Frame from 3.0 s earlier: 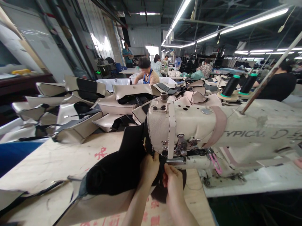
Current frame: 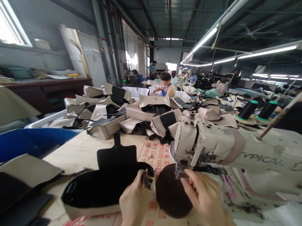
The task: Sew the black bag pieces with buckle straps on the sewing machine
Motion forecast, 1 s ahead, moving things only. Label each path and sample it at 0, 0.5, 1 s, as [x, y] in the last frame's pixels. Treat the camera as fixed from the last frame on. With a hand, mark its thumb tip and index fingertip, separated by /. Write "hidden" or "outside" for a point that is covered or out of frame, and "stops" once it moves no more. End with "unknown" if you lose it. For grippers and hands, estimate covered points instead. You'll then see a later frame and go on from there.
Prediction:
black and beige bag with buckle strap: [104, 187] [99, 191] [137, 154]
left hand: [145, 179]/[142, 179] [139, 164]/[139, 162] [163, 152]/[164, 149]
right hand: [184, 187]/[184, 178] [170, 171]/[167, 171] [178, 164]/[179, 162]

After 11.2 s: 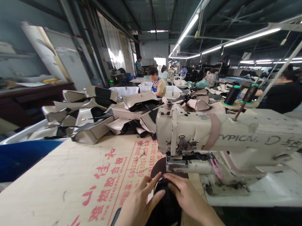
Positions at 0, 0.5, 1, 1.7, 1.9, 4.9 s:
black and beige bag with buckle strap: [163, 208] [163, 205] [165, 209] [162, 218] [165, 223] [123, 175]
left hand: [162, 190]/[161, 174] [164, 200]/[168, 187] [165, 196]/[161, 206] [166, 182]/[159, 196] [160, 196]/[164, 186] [162, 175]/[157, 181]
right hand: [169, 186]/[162, 176] [169, 198]/[164, 189] [169, 202]/[170, 207] [170, 194]/[168, 195] [172, 192]/[170, 195] [171, 164]/[165, 170]

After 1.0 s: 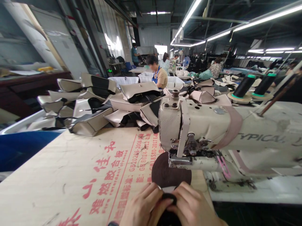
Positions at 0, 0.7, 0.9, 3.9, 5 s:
black and beige bag with buckle strap: [168, 213] [165, 222] outside [120, 175] [123, 177]
left hand: [168, 199]/[163, 209] [168, 182]/[161, 196] [162, 199]/[167, 187] [164, 175]/[159, 180] [161, 155]/[163, 153]
right hand: [173, 206]/[173, 209] [173, 196]/[171, 196] [176, 194]/[173, 196] [173, 161]/[166, 166] [172, 159]/[167, 167]

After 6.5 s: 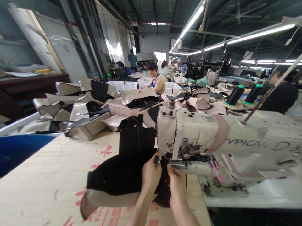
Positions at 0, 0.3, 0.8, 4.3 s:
black and beige bag with buckle strap: [122, 177] [120, 176] [119, 179] [125, 167]
left hand: [156, 161]/[160, 153] [158, 157]/[161, 159] [158, 159]/[160, 152] [158, 154]/[161, 156]
right hand: [168, 163]/[167, 175] [215, 174]/[216, 169] [250, 198]/[255, 183] [260, 195]/[266, 178]

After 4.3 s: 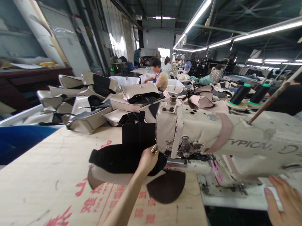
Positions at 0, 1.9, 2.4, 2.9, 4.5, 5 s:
black and beige bag with buckle strap: [124, 162] [78, 187] [65, 196] [53, 198] [76, 192] outside
left hand: [157, 151]/[160, 153] [120, 168]/[120, 170] [124, 180]/[125, 170] [102, 174]/[107, 170] unknown
right hand: [260, 199]/[267, 183] [172, 194]/[174, 176] [164, 173]/[163, 163] [141, 176]/[139, 172] [67, 217]/[65, 206] [112, 199]/[110, 194]

